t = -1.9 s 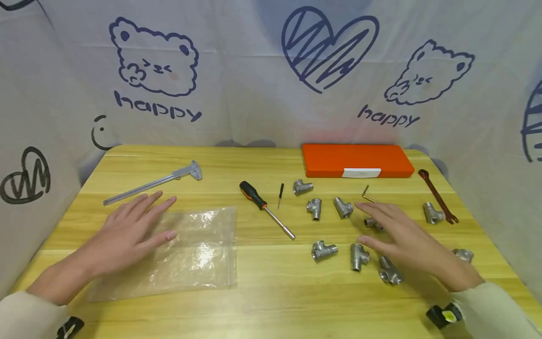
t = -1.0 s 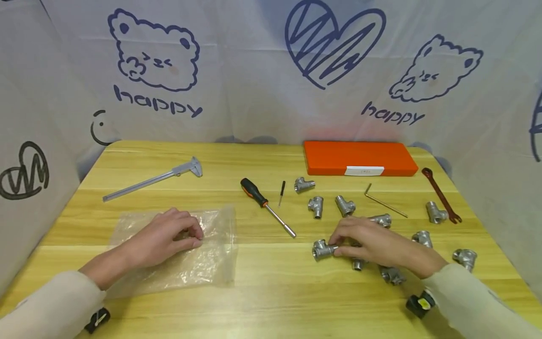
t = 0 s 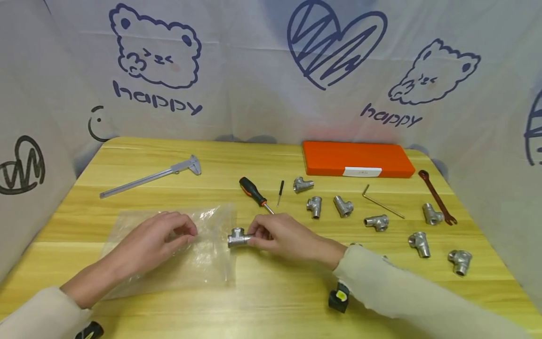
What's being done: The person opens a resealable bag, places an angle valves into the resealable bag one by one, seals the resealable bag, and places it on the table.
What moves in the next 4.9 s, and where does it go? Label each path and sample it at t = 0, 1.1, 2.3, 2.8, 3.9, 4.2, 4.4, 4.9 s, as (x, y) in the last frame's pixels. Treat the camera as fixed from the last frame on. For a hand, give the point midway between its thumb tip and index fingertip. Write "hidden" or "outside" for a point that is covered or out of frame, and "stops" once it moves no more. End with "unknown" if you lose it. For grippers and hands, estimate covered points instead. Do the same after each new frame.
silver angle valve: (238, 238) (181, 248) stops
silver angle valve: (358, 259) (358, 259) (322, 234) (250, 232) (193, 256) stops
left hand: (199, 235) (191, 230) (190, 231) (191, 231) (189, 230) stops
right hand: (248, 236) (289, 229) (324, 227) (257, 225) (271, 216) (334, 208) (363, 212) (374, 217)

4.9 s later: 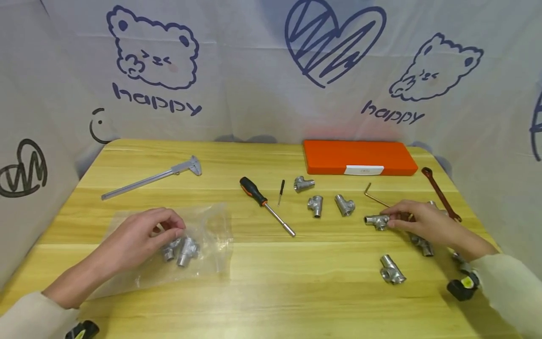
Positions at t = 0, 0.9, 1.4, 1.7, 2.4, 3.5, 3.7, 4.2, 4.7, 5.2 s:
clear resealable plastic bag: (166, 250) (166, 249) (163, 251) (160, 251) (161, 251) (159, 251) stops
silver angle valve: (378, 221) (242, 225) (190, 238) (179, 239) (179, 239) (179, 239) hidden hidden hidden hidden
silver angle valve: (345, 205) (345, 205) (345, 205) (345, 205) (346, 205) (212, 241) (192, 245) (178, 248) stops
silver angle valve: (316, 205) (316, 205) (316, 205) (316, 205) (316, 205) (316, 205) (316, 205) (316, 205) (319, 207) (327, 210)
right hand: (376, 216) (253, 220) (205, 232) (240, 215) (346, 202) (224, 233) (203, 241) (229, 225) (314, 199) (326, 206)

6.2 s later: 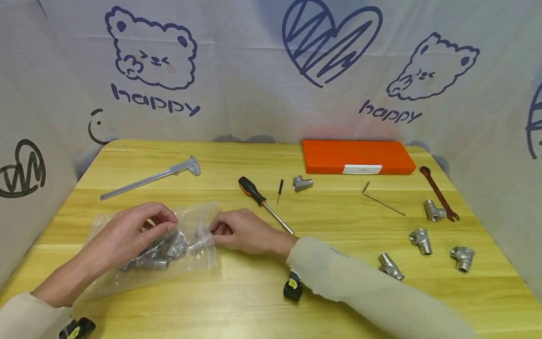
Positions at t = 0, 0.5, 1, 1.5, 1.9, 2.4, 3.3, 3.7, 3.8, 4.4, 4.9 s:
silver angle valve: (201, 242) (167, 256) stops
silver angle valve: (302, 184) (302, 184) (302, 184) (302, 183) (306, 182) (233, 219) (174, 234) stops
silver angle valve: (390, 266) (390, 266) (390, 266) (390, 266) (390, 266) (390, 266) (390, 266) (390, 266) (390, 266) (392, 273) (352, 240)
right hand: (212, 234) (189, 235) (280, 188) (305, 183) (308, 183) (246, 214) (237, 219) (341, 225) (356, 232) (379, 250) (344, 221)

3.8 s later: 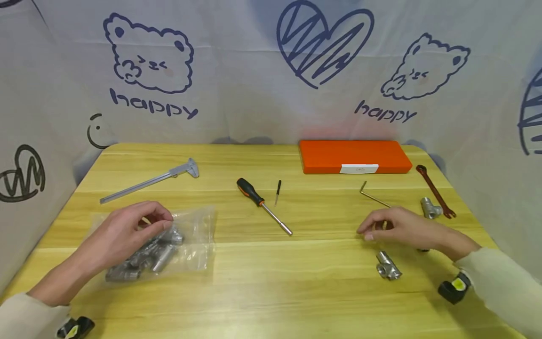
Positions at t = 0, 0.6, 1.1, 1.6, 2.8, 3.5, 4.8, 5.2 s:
silver angle valve: (388, 266) (388, 269) (349, 238) (247, 216) (169, 244) stops
silver angle valve: (416, 238) (416, 238) (416, 238) (416, 238) (416, 238) (416, 238) (360, 220) (280, 213)
right hand: (353, 231) (376, 248) (341, 220) (256, 209) (205, 226) (381, 211) (361, 219) (285, 214)

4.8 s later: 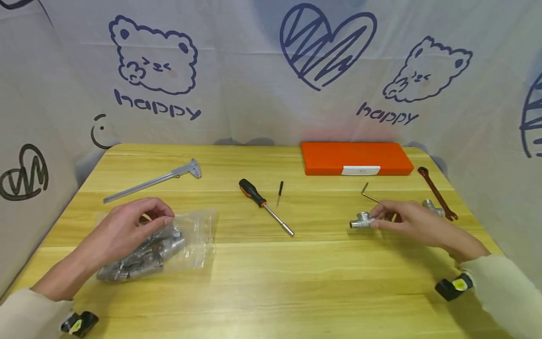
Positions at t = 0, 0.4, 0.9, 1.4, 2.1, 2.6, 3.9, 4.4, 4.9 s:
silver angle valve: (362, 221) (282, 214) (207, 234) (185, 227) stops
silver angle valve: (432, 207) (432, 207) (432, 207) (432, 207) (432, 207) (434, 209) (416, 199) (328, 196) (223, 233)
right hand: (363, 220) (287, 214) (218, 232) (200, 226) (320, 184) (417, 201) (406, 204) (327, 201) (229, 234)

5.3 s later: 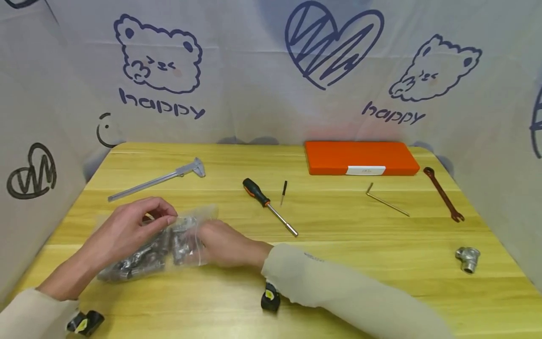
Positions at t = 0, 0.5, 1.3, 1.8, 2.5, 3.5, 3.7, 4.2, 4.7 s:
silver angle valve: (467, 258) (467, 258) (467, 258) (467, 258) (404, 230) (220, 232) (201, 244) (186, 245) (186, 245)
left hand: (179, 216) (179, 217) (179, 216) (180, 216) (179, 216) (179, 217) (179, 216) (178, 218) (198, 206)
right hand: (188, 247) (241, 230) (441, 223) (463, 248) (404, 226) (231, 228) (212, 236) (202, 235) (202, 257)

